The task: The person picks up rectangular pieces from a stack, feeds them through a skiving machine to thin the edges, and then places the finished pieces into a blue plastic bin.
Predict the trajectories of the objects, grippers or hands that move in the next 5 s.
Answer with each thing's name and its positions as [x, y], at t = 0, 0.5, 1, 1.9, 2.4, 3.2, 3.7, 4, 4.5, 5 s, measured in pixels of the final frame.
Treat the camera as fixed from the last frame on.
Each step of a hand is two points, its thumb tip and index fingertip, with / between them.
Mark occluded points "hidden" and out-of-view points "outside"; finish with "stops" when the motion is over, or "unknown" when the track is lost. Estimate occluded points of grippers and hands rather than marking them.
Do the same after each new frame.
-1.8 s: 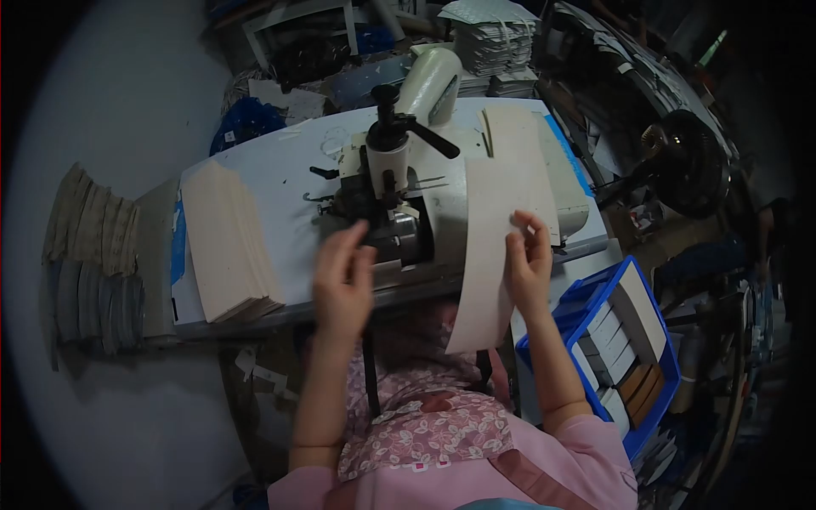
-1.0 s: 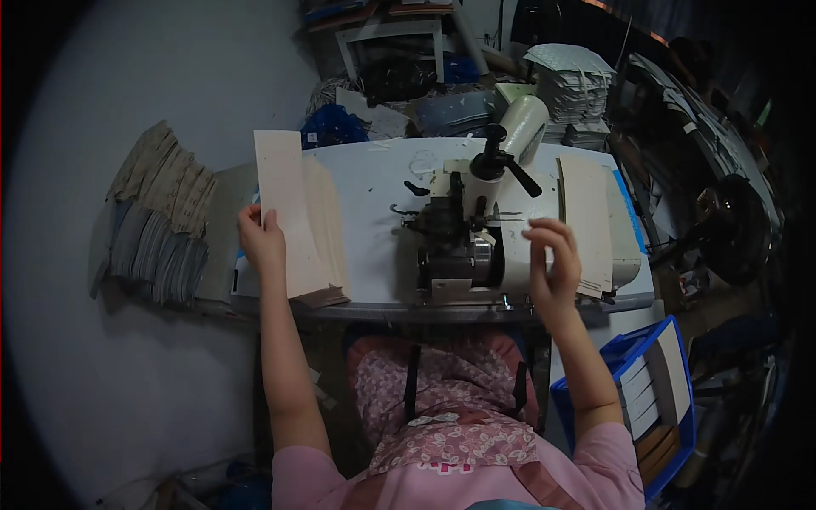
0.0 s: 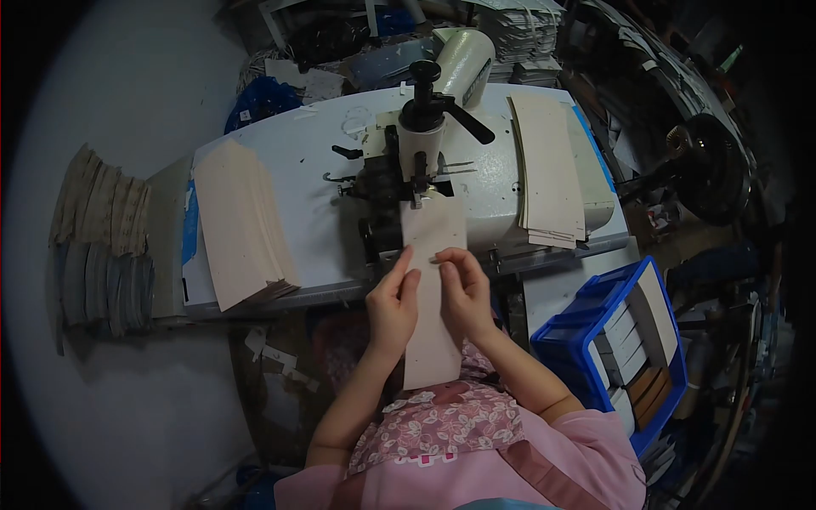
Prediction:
beige curved rectangular piece: [432, 291] [389, 266] [398, 303] [552, 162] [562, 166] stops
beige curved rectangular piece: [231, 227] [231, 227] [231, 227] [231, 227] [307, 246] [415, 293] [401, 284] [401, 298] [395, 301] [527, 242]
left hand: [415, 273]/[408, 252] [427, 280]/[412, 263] [378, 288]/[365, 259] [223, 224]/[205, 218] [290, 272]/[255, 234] [405, 277]/[393, 247] [446, 306]/[452, 288] [384, 291]/[360, 256] [375, 282]/[367, 256] [347, 227]/[334, 200]
right hand: [443, 266]/[440, 255] [439, 316]/[452, 240] [404, 282]/[401, 259] [552, 128]/[559, 111] [455, 228]/[460, 191] [431, 273]/[424, 262] [444, 327]/[451, 245] [409, 316]/[413, 257] [401, 278]/[396, 253] [542, 207]/[551, 182]

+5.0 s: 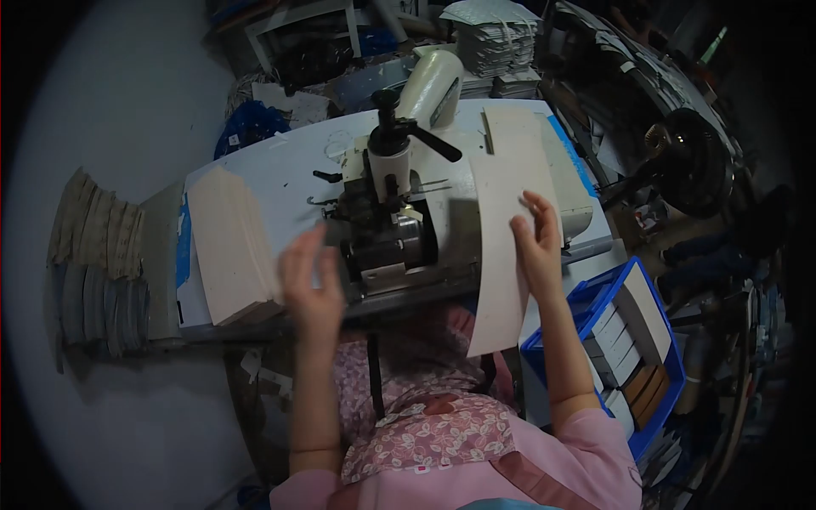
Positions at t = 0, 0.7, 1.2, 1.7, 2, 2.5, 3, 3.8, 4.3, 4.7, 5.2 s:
beige curved rectangular piece: [502, 252] [524, 177] [524, 177] [524, 177] [524, 177] [524, 177] [524, 177] hidden hidden hidden hidden
beige curved rectangular piece: [223, 247] [261, 247] [380, 318] [465, 305] [476, 325] [389, 308] [380, 316] [526, 177] stops
beige curved rectangular piece: hidden hidden [225, 244] [225, 244] [225, 244] [225, 244] [225, 244] [225, 244] [286, 263] [376, 315] [381, 320]
left hand: [326, 248]/[313, 223] [246, 274]/[214, 244] [358, 307]/[347, 282] [441, 296]/[437, 272] [452, 295]/[460, 265] [362, 324]/[347, 289] [360, 298]/[349, 270] [211, 252]/[182, 250] [275, 298]/[233, 266] [359, 316]/[340, 287] [365, 320]/[348, 291]
right hand: [513, 218]/[522, 193] [447, 217]/[443, 193] [381, 292]/[372, 284] [477, 294]/[514, 247] [486, 341]/[512, 279] [403, 324]/[410, 276] [387, 295]/[379, 286] [526, 139]/[530, 123] [394, 273]/[382, 245] [381, 307]/[376, 289] [388, 310]/[382, 294]

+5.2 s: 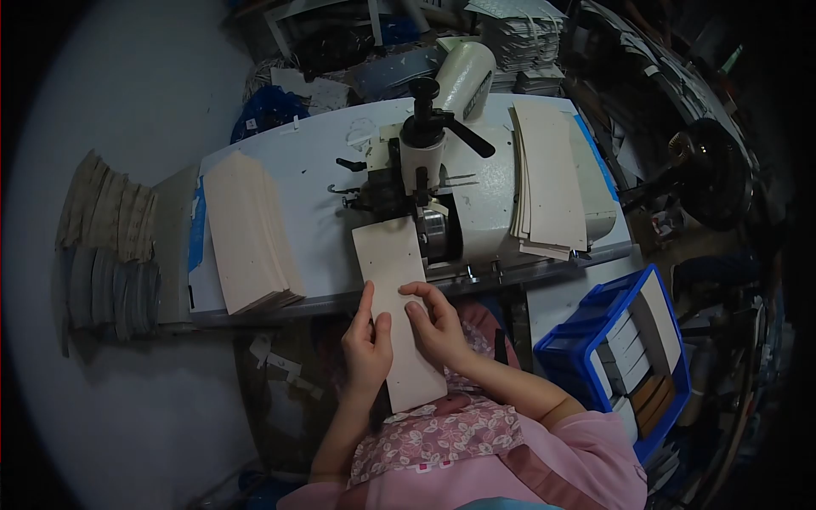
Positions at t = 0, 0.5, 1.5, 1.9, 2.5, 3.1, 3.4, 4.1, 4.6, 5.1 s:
beige curved rectangular piece: [400, 315] [460, 301] [403, 311] [482, 285] [543, 177] stops
beige curved rectangular piece: [237, 232] [237, 232] [237, 232] [237, 232] [234, 232] [395, 312] [398, 314] [433, 308] [445, 319] [395, 314]
left hand: [385, 315]/[369, 285] [447, 301]/[436, 275] [387, 299]/[376, 269] [425, 271]/[423, 239] [220, 244]/[207, 240] [378, 310]/[360, 278] [380, 311]/[364, 279] [415, 301]/[406, 268] [401, 336]/[407, 315] [376, 309]/[362, 278]
right hand: [409, 306]/[404, 289] [479, 301]/[518, 260] [411, 295]/[410, 270] [501, 269]/[505, 245] [559, 142]/[572, 122] [408, 309]/[406, 284] [407, 306]/[404, 283] [445, 299]/[446, 278] [422, 344]/[399, 296] [403, 316]/[423, 269]

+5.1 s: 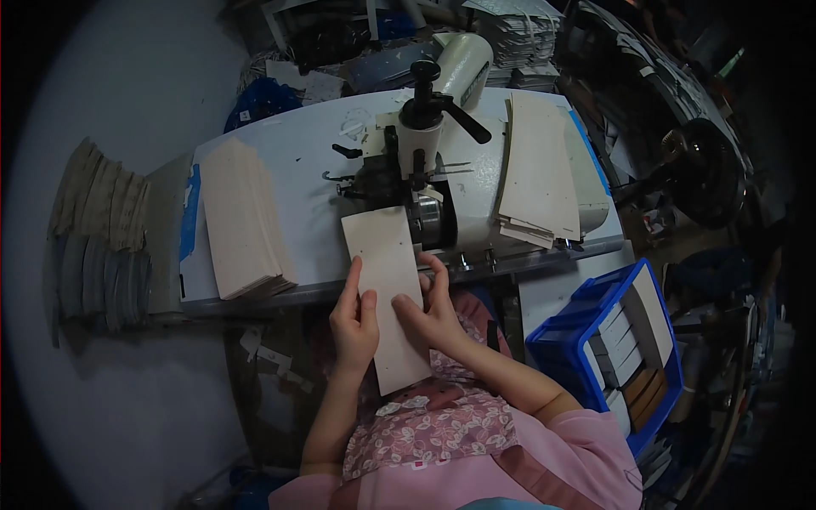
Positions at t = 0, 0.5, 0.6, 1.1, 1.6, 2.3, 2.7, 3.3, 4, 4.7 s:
beige curved rectangular piece: [389, 300] [414, 291] [444, 286] [606, 225] [578, 189] [534, 171] [534, 171] [534, 171] [534, 171] hidden
beige curved rectangular piece: [232, 219] [232, 219] [232, 219] [232, 219] [222, 218] [397, 302] [444, 290] [388, 263] [396, 301] [521, 234]
left hand: [370, 294]/[356, 263] [398, 276]/[390, 246] [424, 272]/[419, 240] [226, 218]/[205, 214] [201, 223]/[183, 215] [380, 300]/[361, 271] [426, 284]/[415, 252] [386, 288]/[359, 252] [372, 282]/[363, 260] [513, 216]/[508, 178]
right hand: [397, 301]/[418, 254] [423, 278]/[423, 250] [450, 276]/[453, 248] [606, 208]/[598, 192] [602, 166]/[591, 149] [400, 291]/[401, 266] [449, 282]/[457, 252] [406, 312]/[424, 237] [404, 307]/[414, 261] [602, 224]/[604, 202]

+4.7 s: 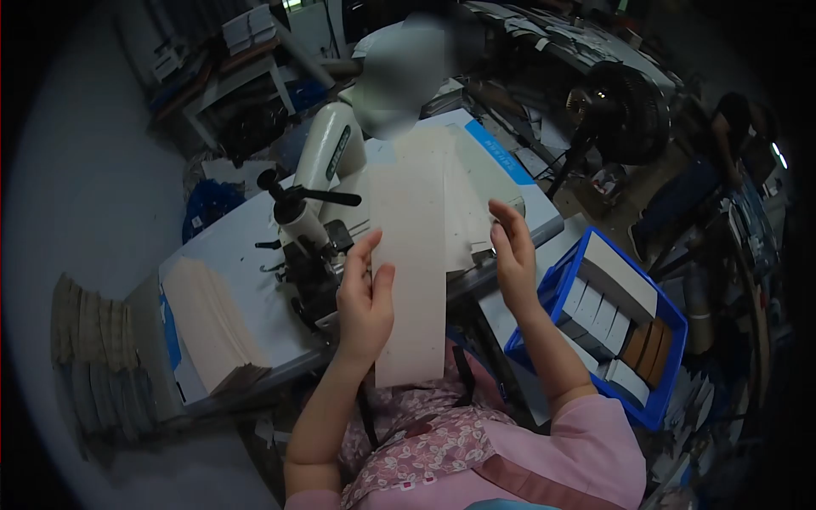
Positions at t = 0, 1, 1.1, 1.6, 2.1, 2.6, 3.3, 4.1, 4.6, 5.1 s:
stack of beige pieces: [451, 195] [457, 159] [442, 171] [449, 184] [464, 186] [458, 185] [450, 185] [458, 184] [520, 228] [534, 253]
left hand: [388, 262]/[374, 231] [438, 210]/[376, 151] [433, 211]/[378, 152] [432, 206]/[402, 171] [430, 209]/[383, 178] [422, 211]/[384, 190] [424, 210]/[388, 193] [422, 217]/[376, 196] [447, 281]/[416, 282] [481, 329]/[450, 332]
right hand: [491, 228]/[490, 205] [480, 179]/[447, 141] [475, 189]/[445, 150] [503, 186]/[493, 145] [517, 191]/[524, 140] [514, 184]/[519, 146] [493, 192]/[495, 121] [474, 194]/[459, 164] [520, 239]/[520, 225] [528, 268]/[532, 252]

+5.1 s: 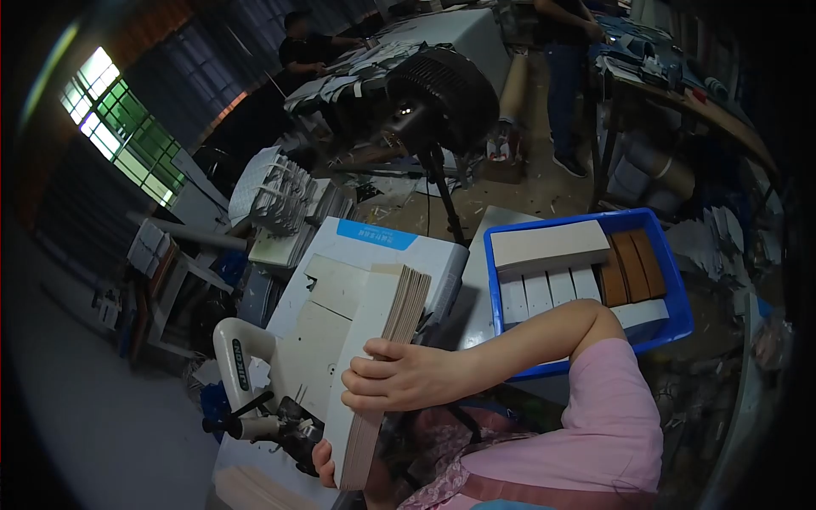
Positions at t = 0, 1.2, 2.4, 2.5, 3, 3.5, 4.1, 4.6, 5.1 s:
stack of beige pieces: [376, 374] [383, 393] [587, 290] [580, 292] [559, 284] [558, 288] [550, 293] stops
beige curved rectangular piece: [249, 493] [249, 493] [249, 493] [249, 493] [249, 493] [249, 493] [249, 493] [249, 493] [284, 507]
left hand: [370, 453]/[337, 473] [372, 482]/[324, 495] [443, 415]/[428, 396] [438, 417]/[425, 400] [418, 425]/[411, 413] [415, 422]/[408, 409] [224, 489]/[208, 487] [239, 499]/[235, 509] outside/[244, 509]
right hand: [373, 394]/[351, 393] [388, 408]/[381, 414] [594, 281]/[588, 278] [583, 282]/[579, 281] [557, 272]/[557, 283] [555, 279]/[551, 282] [553, 282]/[557, 279] [354, 380]/[346, 382] [303, 487]/[287, 473]

